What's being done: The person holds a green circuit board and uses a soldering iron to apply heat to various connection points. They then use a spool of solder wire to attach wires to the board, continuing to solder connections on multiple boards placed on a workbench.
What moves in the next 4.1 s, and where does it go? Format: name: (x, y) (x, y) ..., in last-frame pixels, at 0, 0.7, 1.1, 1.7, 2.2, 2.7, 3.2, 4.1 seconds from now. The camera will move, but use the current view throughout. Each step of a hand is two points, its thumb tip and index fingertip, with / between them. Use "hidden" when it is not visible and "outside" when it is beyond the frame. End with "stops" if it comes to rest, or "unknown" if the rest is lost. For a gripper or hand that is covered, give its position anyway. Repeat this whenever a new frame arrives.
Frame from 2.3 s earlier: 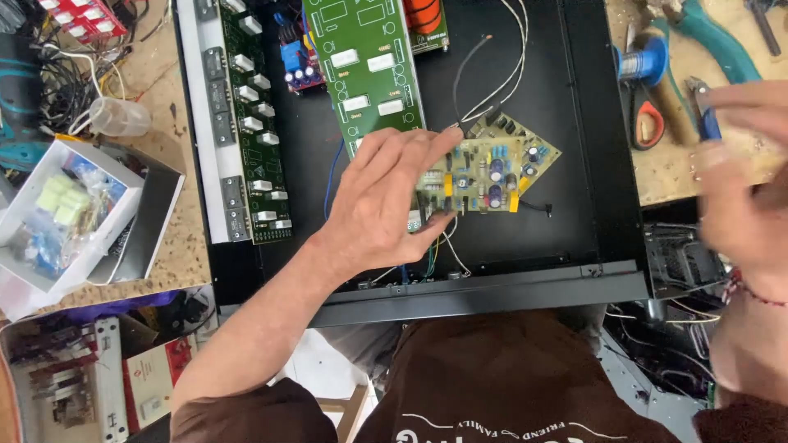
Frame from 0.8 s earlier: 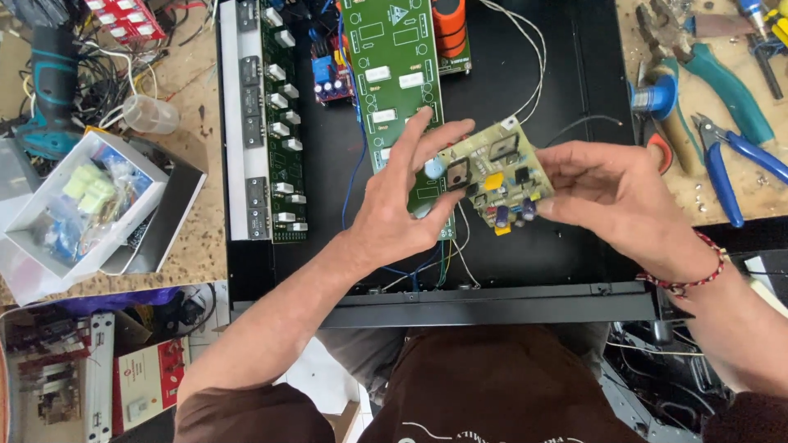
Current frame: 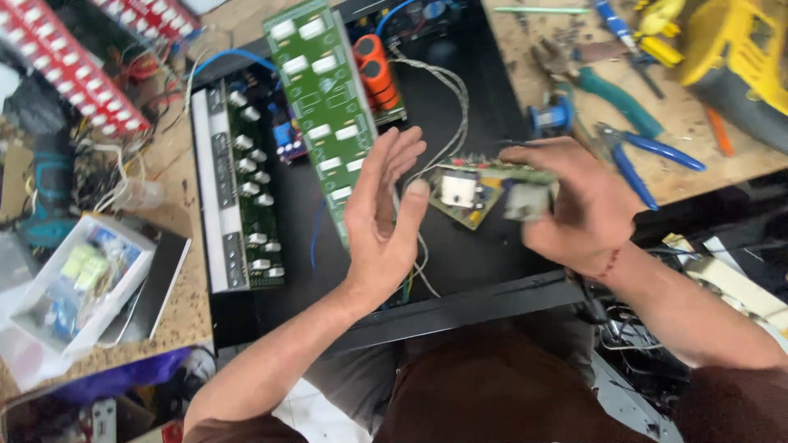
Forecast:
small green circuit board with black wire: (495, 176) (543, 154) (535, 191) (525, 214) (530, 224) (530, 222) (530, 221) (538, 220)
orange-handled soldering iron: hidden hidden hidden outside (656, 241) (654, 243) (648, 245) (643, 251)
left hand: (422, 191)/(400, 133) (506, 116)/(578, 115) (510, 134)/(572, 158) (498, 166)/(563, 193) (504, 175)/(563, 214) (506, 175)/(562, 214) (508, 175)/(559, 214) (518, 174)/(562, 211)
right hand: (533, 181)/(520, 156) (610, 238)/(603, 226) outside outside (670, 247)/(674, 229) (665, 250)/(672, 235) (662, 248)/(664, 239) (652, 261)/(657, 245)

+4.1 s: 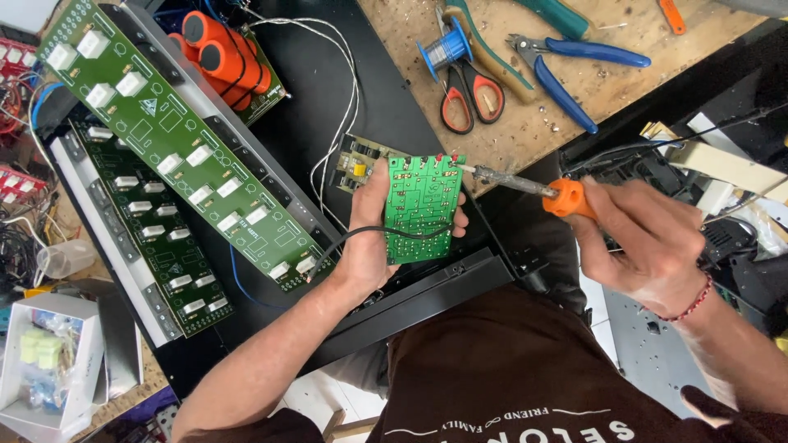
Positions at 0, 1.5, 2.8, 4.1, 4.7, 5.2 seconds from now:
right hand: (579, 207)/(583, 188) (591, 207)/(597, 193) (564, 206)/(573, 179) (569, 202)/(576, 187) (577, 211)/(575, 185) (581, 214)/(577, 187)

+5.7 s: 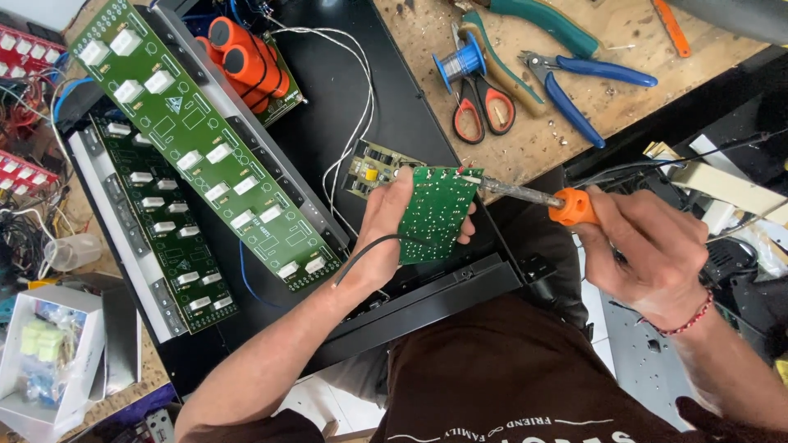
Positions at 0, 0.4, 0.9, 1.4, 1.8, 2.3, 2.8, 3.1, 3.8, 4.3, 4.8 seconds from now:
orange-handled soldering iron: (571, 207) (625, 192) (564, 208) (559, 214) (561, 216) (560, 219) (558, 226) (556, 229) (555, 221) (562, 214) (612, 188)
left hand: (407, 169)/(467, 200) (406, 165)/(470, 196) (406, 164)/(470, 199) (408, 168)/(468, 201) (409, 168)/(469, 206) (407, 172)/(470, 191) (409, 185)/(460, 187) (410, 185)/(457, 185) (410, 189)/(459, 211) (409, 181)/(462, 188) (411, 172)/(474, 201)
right hand: (584, 209)/(588, 194) (636, 200)/(635, 180) (577, 214)/(584, 194) (575, 221)/(576, 199) (574, 225)/(577, 202) (576, 229)/(575, 202) (573, 239)/(574, 215) (569, 244)/(570, 215) (565, 237)/(569, 209) (570, 219)/(578, 200) (612, 198)/(615, 181)

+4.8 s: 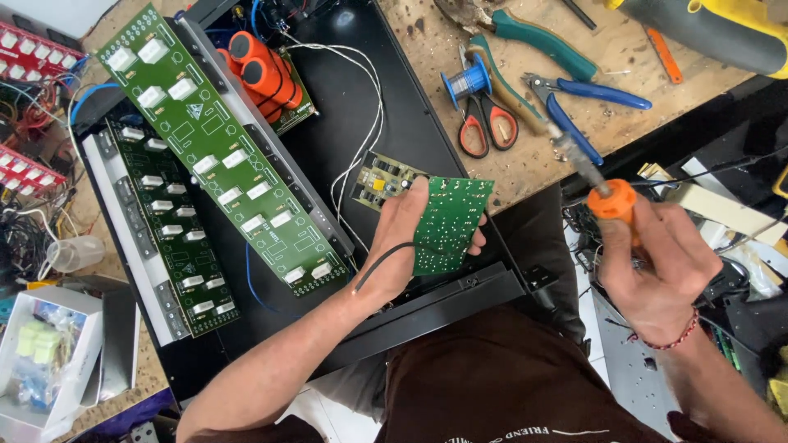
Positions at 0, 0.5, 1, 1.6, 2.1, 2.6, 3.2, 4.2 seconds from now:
orange-handled soldering iron: (612, 201) (554, 223) (553, 228) (554, 227) (555, 230) (552, 227) (554, 222) (546, 216)
left hand: (425, 178)/(482, 209) (418, 175)/(477, 212) (422, 180)/(478, 216) (419, 184)/(474, 216) (423, 188)/(471, 204) (421, 191)/(470, 204) (422, 190)/(469, 217) (420, 182)/(474, 210)
right hand: (613, 210)/(615, 195) (564, 232)/(569, 208) (566, 240)/(566, 216) (567, 242)/(564, 214) (564, 236)/(571, 216) (560, 235)/(567, 212) (566, 228)/(568, 204) (557, 226)/(561, 201)

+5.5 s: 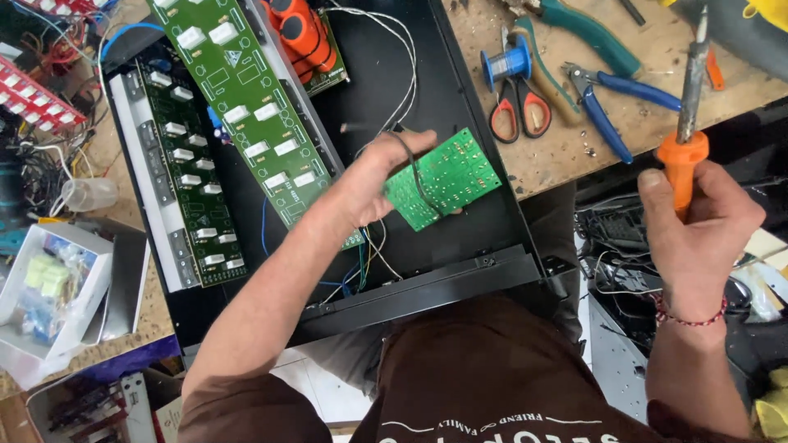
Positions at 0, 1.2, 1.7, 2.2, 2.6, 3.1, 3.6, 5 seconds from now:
small green circuit board with black wire: (443, 180) (425, 243) (415, 237) stops
larger green circuit board with yellow components: (418, 157) (418, 157) (425, 167) (361, 50) (402, 115) (397, 132) (397, 135) (444, 154)
orange-handled soldering iron: (682, 154) (669, 167) (662, 167) (656, 165) (652, 168) (649, 170) (643, 167) (635, 171)
left hand: (434, 138)/(455, 163) (430, 245)/(420, 215) (386, 176)/(434, 133) (367, 96)/(384, 62) (393, 151)/(439, 89) (385, 170)/(447, 110) (394, 169)/(445, 117) (424, 177)/(395, 186)
right hand: (655, 170)/(664, 193) (644, 181)/(656, 197) (643, 183)/(655, 195) (635, 182)/(643, 188) (631, 184)/(642, 187) (628, 186)/(637, 186) (622, 183)/(632, 191) (616, 187)/(623, 188)

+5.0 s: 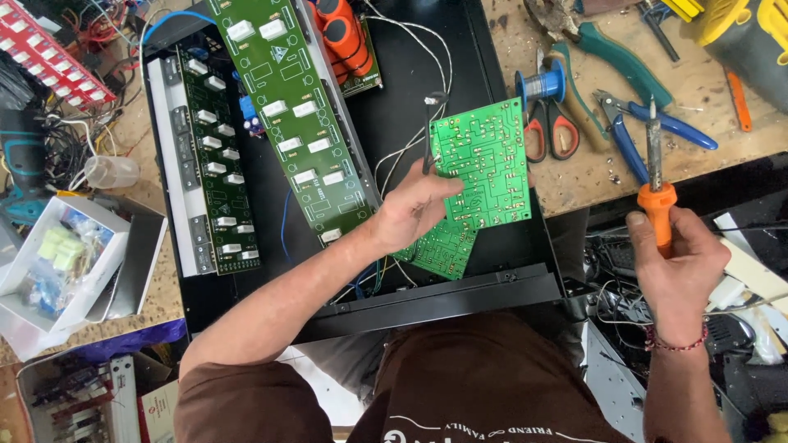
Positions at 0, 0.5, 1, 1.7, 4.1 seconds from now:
larger green circuit board with yellow components: (481, 166) (376, 240) (355, 260) (324, 262) (351, 258)
orange-handled soldering iron: (656, 201) (646, 190) (644, 211) (632, 197) hidden
left hand: (455, 187)/(424, 193) (367, 256)/(342, 278) (348, 276)/(310, 292) (317, 274)/(304, 294) (325, 274)/(320, 287)
right hand: (636, 215)/(643, 217) (630, 207)/(644, 212) (628, 216)/(641, 205) (615, 209)/(635, 184) (594, 210)/(599, 195)

